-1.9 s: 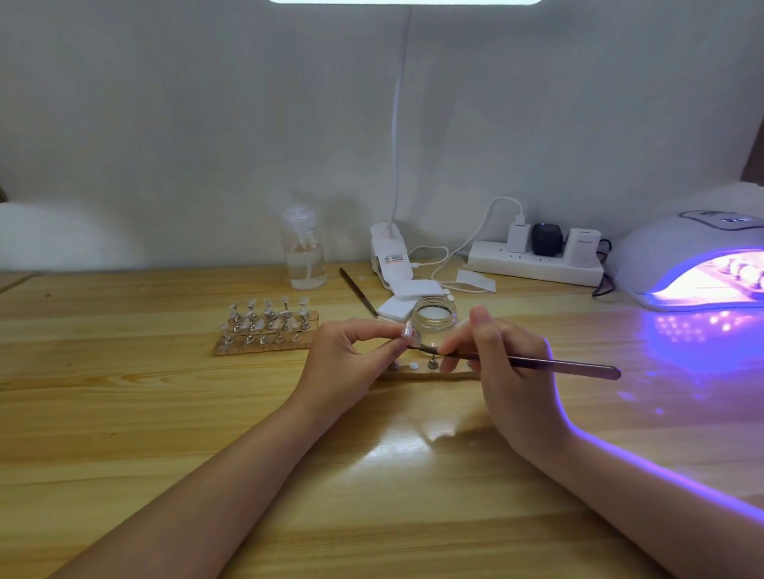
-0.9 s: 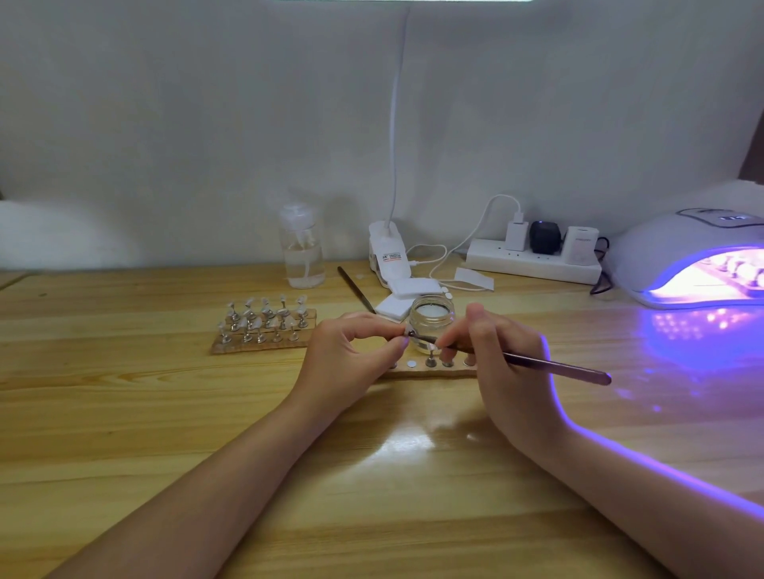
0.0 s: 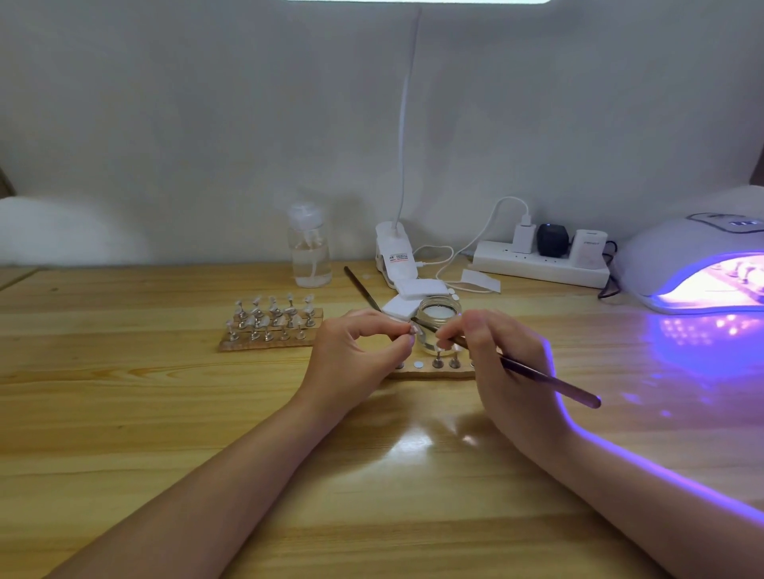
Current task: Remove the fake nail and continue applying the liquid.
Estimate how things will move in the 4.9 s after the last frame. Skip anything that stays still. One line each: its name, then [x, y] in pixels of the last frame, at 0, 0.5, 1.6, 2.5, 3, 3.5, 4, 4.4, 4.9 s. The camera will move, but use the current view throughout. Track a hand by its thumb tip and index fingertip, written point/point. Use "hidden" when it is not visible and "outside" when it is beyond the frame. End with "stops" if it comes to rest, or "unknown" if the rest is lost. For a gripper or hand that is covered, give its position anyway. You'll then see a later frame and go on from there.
brown nail brush: [506, 362] [506, 361] [505, 359] [519, 354] [526, 357] [525, 361] stops
left hand: [412, 338]/[421, 331] [410, 337]/[418, 332] [416, 338]/[421, 323] [414, 333]/[420, 315] [414, 332]/[416, 314] [413, 331]/[417, 310] [411, 332]/[418, 320] [409, 335]/[422, 326] [411, 335]/[423, 328]
right hand: [472, 309]/[438, 336] [473, 311]/[437, 338] [472, 307]/[436, 334] [480, 299]/[446, 337] [490, 305]/[451, 341] [481, 305]/[446, 352] stops

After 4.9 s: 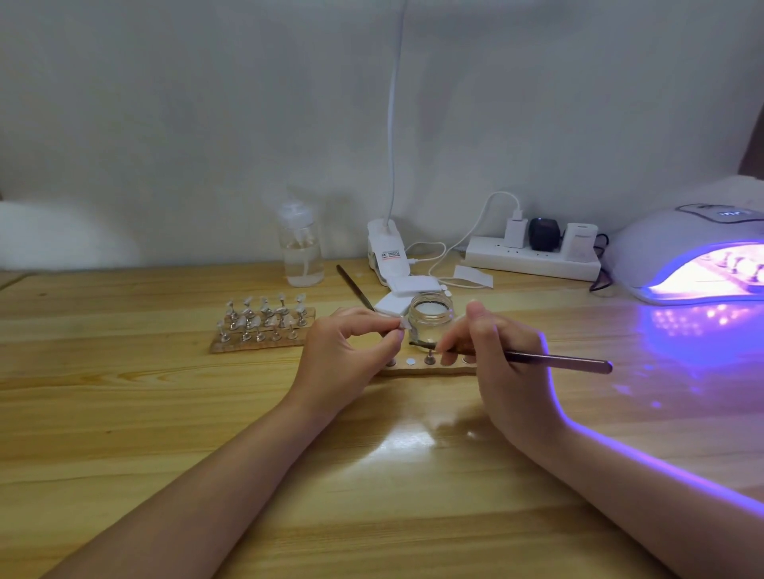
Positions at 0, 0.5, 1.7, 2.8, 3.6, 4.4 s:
left hand: [402, 332]/[414, 324] [405, 330]/[412, 318] [408, 331]/[414, 318] [407, 333]/[409, 319] [407, 332]/[406, 323] [410, 332]/[397, 326]
right hand: [474, 303]/[435, 347] [474, 306]/[438, 348] [475, 302]/[440, 354] [468, 304]/[430, 339] [472, 306]/[434, 342] [467, 296]/[436, 318]

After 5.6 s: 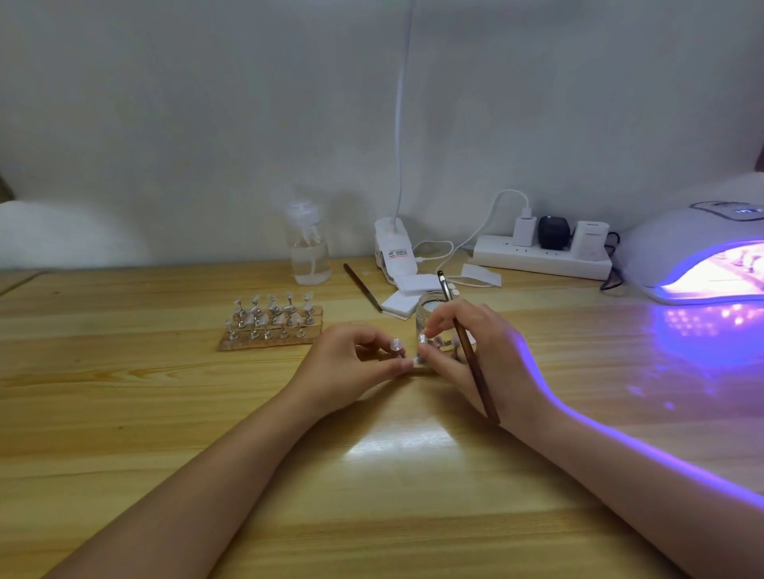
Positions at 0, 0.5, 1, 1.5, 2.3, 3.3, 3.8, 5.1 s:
brown nail brush: [468, 349] [463, 347] [493, 358] [488, 355] [518, 353] [480, 354] [481, 356] [535, 329]
fake nail on small metal stand: [438, 352] [438, 352] [438, 352] [438, 352] [438, 352] [439, 347] [439, 350] [425, 342]
left hand: [413, 365]/[408, 352] [406, 361]/[405, 359] [405, 359]/[404, 360] [405, 361]/[404, 359] [406, 361]/[402, 360] [414, 367]/[411, 346] [413, 365]/[414, 338] [425, 350]/[430, 346]
right hand: [414, 349]/[424, 328] [410, 341]/[419, 323] [451, 314]/[410, 346] [441, 314]/[408, 344] [454, 303]/[438, 325] [432, 355]/[433, 334] [431, 356]/[435, 337] [502, 271]/[466, 283]

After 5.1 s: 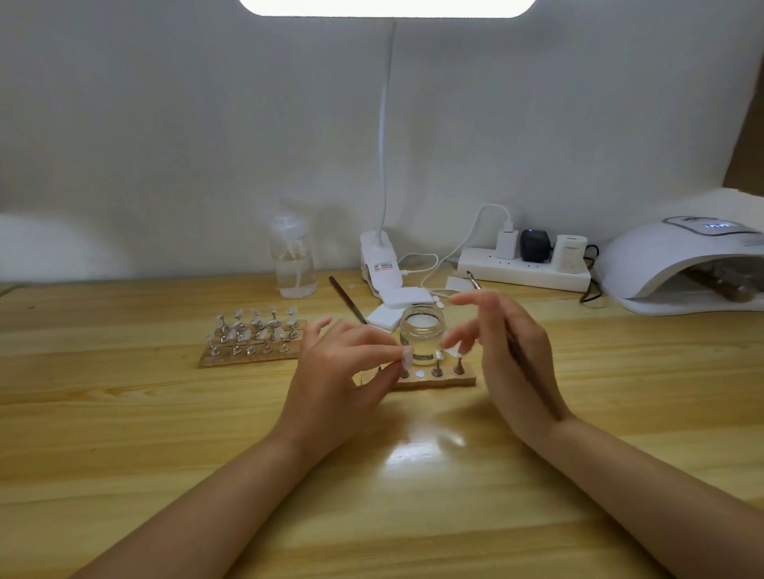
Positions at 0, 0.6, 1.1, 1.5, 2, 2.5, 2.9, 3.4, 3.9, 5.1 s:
brown nail brush: [513, 344] [503, 272] [441, 284] [488, 261] [505, 264] [510, 271] [495, 296] [485, 345] [488, 350] [495, 350]
fake nail on small metal stand: [407, 357] [404, 350] [402, 348] [401, 346] [398, 343] stops
left hand: [407, 365]/[413, 361] [406, 358]/[412, 348] [404, 356]/[407, 350] [399, 357]/[406, 345] [395, 355]/[400, 341] [395, 353]/[402, 338] [392, 351]/[399, 339] [389, 348]/[396, 337] stops
right hand: [480, 287]/[446, 299] [454, 243]/[469, 277] [392, 281]/[426, 297] [449, 240]/[471, 272] [469, 244]/[487, 272] [473, 249]/[489, 274] [468, 250]/[454, 278] [440, 292]/[421, 327] [448, 297]/[423, 335] [467, 300]/[427, 345]

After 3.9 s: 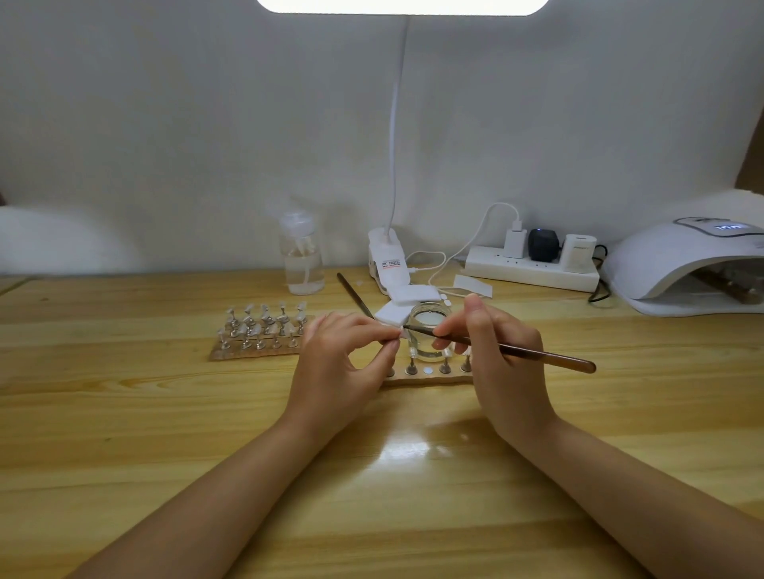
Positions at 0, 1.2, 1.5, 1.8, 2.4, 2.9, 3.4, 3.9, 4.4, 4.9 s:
brown nail brush: [499, 347] [506, 347] [502, 344] [512, 344] stops
right hand: [459, 295]/[434, 332] [479, 298]/[437, 341] [477, 295]/[437, 331] [486, 295]/[441, 340] [488, 289]/[444, 327] [488, 285]/[445, 326] [491, 286]/[448, 327] [482, 286]/[444, 330] stops

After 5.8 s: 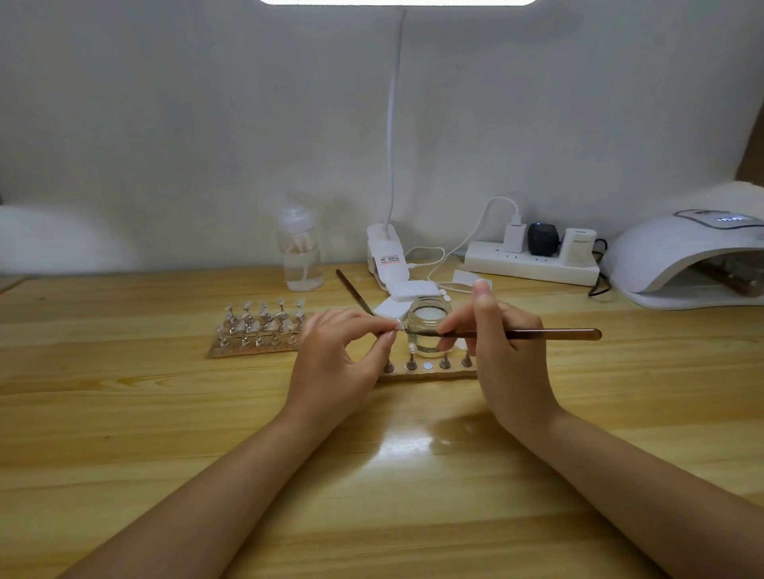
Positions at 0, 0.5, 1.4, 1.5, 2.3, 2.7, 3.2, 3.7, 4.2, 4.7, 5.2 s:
right hand: [478, 281]/[436, 326] [481, 280]/[444, 319] [476, 286]/[435, 325] [463, 289]/[428, 323] [465, 285]/[429, 334] [458, 283]/[426, 323] [462, 289]/[427, 322] [473, 286]/[435, 325] stops

